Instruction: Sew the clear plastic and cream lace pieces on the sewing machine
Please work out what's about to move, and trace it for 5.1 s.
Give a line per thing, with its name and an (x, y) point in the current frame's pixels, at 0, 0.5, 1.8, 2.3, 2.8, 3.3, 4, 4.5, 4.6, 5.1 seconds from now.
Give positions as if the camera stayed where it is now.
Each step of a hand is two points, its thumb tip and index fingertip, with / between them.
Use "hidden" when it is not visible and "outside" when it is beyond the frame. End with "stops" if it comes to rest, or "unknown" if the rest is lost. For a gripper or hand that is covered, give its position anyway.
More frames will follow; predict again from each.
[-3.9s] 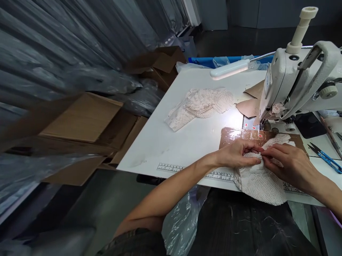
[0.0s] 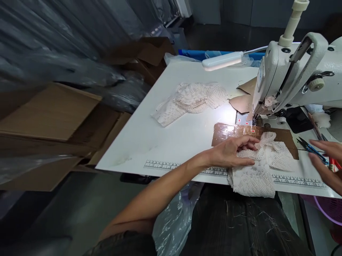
cream lace piece: (259, 167) (250, 161) (250, 161) (246, 156) (247, 159) (253, 157) (252, 160) (253, 160) (253, 159) (251, 162)
left hand: (254, 165)/(260, 144) (247, 153)/(251, 137) (252, 147)/(252, 149) (240, 146)/(239, 133) (244, 153)/(241, 146) (248, 147)/(247, 142) (249, 144)/(249, 134) (250, 144)/(248, 129) stops
right hand: (301, 156)/(296, 137) (259, 146)/(247, 143) (262, 144)/(261, 149) (260, 145)/(256, 132) (257, 146)/(253, 134) (267, 138)/(264, 140) (265, 139)/(264, 142) (267, 140)/(264, 142) (267, 140)/(264, 142) (262, 143)/(256, 136)

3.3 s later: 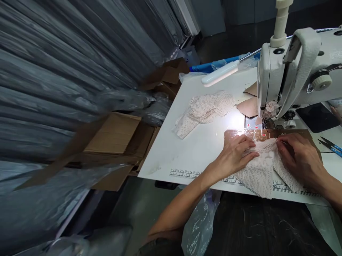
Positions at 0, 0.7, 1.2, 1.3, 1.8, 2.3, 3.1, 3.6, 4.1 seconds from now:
cream lace piece: (265, 164) (264, 166) (265, 166) (265, 166) (262, 170) (261, 170) (267, 165) stops
blue thread snips: (332, 147) (332, 147) (332, 147) (332, 147) (332, 147) (332, 147) hidden hidden (317, 146)
left hand: (259, 153)/(257, 147) (258, 151)/(258, 138) (259, 151)/(257, 134) (259, 151)/(257, 134) (259, 153)/(257, 135) (258, 154)/(258, 137) (260, 143)/(259, 134) (260, 140)/(256, 131) (259, 148)/(259, 135)
right hand: (279, 142)/(276, 143) (277, 143)/(277, 145) (279, 144)/(277, 145) (279, 144)/(277, 145) (272, 149)/(266, 141) (258, 144)/(259, 150) (302, 150)/(296, 144) unknown

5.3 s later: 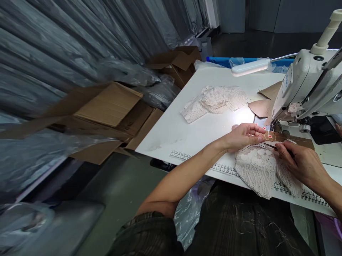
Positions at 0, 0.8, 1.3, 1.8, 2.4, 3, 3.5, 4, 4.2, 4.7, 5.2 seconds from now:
cream lace piece: (265, 165) (262, 165) (263, 165) (270, 163) (265, 170) (196, 134) (199, 121) (203, 128) stops
cream lace piece: (211, 101) (211, 101) (211, 101) (211, 101) (211, 101) (211, 101) (211, 101) (177, 87) (206, 158) (269, 171) (275, 168)
blue thread snips: (275, 148) (271, 145) (278, 144) (302, 152) (337, 163) stops
left hand: (267, 141)/(266, 134) (263, 142)/(268, 136) (264, 135)/(266, 134) (268, 141)/(264, 133) (262, 170)/(254, 157) (191, 129)/(187, 129) (192, 101)/(184, 102) (181, 86)/(162, 84) (212, 141)/(201, 129) (260, 160)/(259, 143) (261, 161)/(270, 149)
right hand: (277, 145)/(278, 155) (270, 145)/(275, 153) (279, 143)/(278, 149) unknown

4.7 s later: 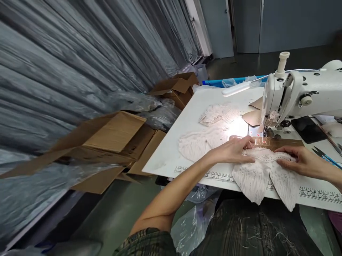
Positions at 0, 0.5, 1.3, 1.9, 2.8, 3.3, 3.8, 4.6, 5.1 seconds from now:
cream lace piece: (267, 173) (271, 169) (269, 167) (286, 161) (285, 165) (286, 165) (284, 163) (285, 165) (270, 163)
red and yellow handled scissors: hidden hidden hidden outside outside outside (307, 185) outside outside
left hand: (255, 163)/(253, 148) (256, 163)/(263, 152) (256, 169)/(267, 163) (282, 175)/(285, 168) (283, 171)/(277, 166) (282, 170)/(278, 166) (281, 172)/(278, 166) (286, 178)/(278, 169) (252, 159)/(250, 147)
right hand: (275, 161)/(271, 158) (283, 161)/(276, 158) (284, 156)/(279, 152) (289, 169)/(285, 175) outside outside (308, 183)/(302, 173) (335, 183)/(333, 168) (321, 164)/(315, 153)

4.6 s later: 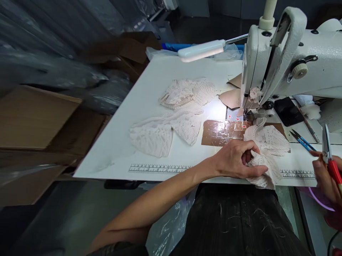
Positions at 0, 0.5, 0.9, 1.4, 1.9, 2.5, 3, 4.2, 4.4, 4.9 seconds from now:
cream lace piece: (265, 152) (250, 152) (243, 151) (242, 150) (246, 143) (246, 150) (237, 156) (238, 158) (236, 160) (237, 163)
red and yellow handled scissors: (331, 164) (321, 145) stops
left hand: (266, 168)/(258, 158) (229, 150)/(228, 135) (223, 144)/(223, 135) (237, 170)/(241, 171) (235, 160)/(239, 161) (234, 160)/(241, 165) (210, 137)/(209, 129) (251, 138)/(253, 131) (246, 136)/(251, 128) (246, 136)/(252, 130)
right hand: (309, 167)/(308, 153) (300, 150)/(295, 139) (260, 143)/(257, 143) (252, 147)/(242, 146) (244, 153)/(240, 158) (254, 166)/(240, 145) (252, 147)/(248, 144) (258, 128)/(257, 126) (252, 133)/(249, 134) (252, 133)/(249, 135)

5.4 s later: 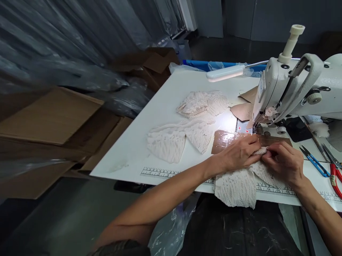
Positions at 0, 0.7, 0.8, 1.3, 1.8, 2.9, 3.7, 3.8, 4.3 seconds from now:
cream lace piece: (246, 178) (248, 176) (247, 176) (248, 179) (246, 179) (248, 180) (250, 178) (252, 175) (273, 176)
red and yellow handled scissors: (335, 171) (341, 176) (338, 172) outside (293, 181) (311, 189) outside stops
left hand: (262, 153)/(259, 154) (265, 148)/(251, 156) (265, 148)/(251, 155) (269, 152)/(254, 158) (270, 158)/(260, 160) (271, 160)/(263, 157) (269, 158)/(267, 139) (269, 158)/(268, 140) (281, 206)/(286, 203)
right hand: (268, 149)/(266, 154) (336, 166)/(340, 157) (339, 172)/(341, 164) outside (287, 179)/(287, 165) (293, 181)/(289, 185) (278, 177)/(273, 179) (284, 185)/(282, 192) (282, 146)/(272, 143)

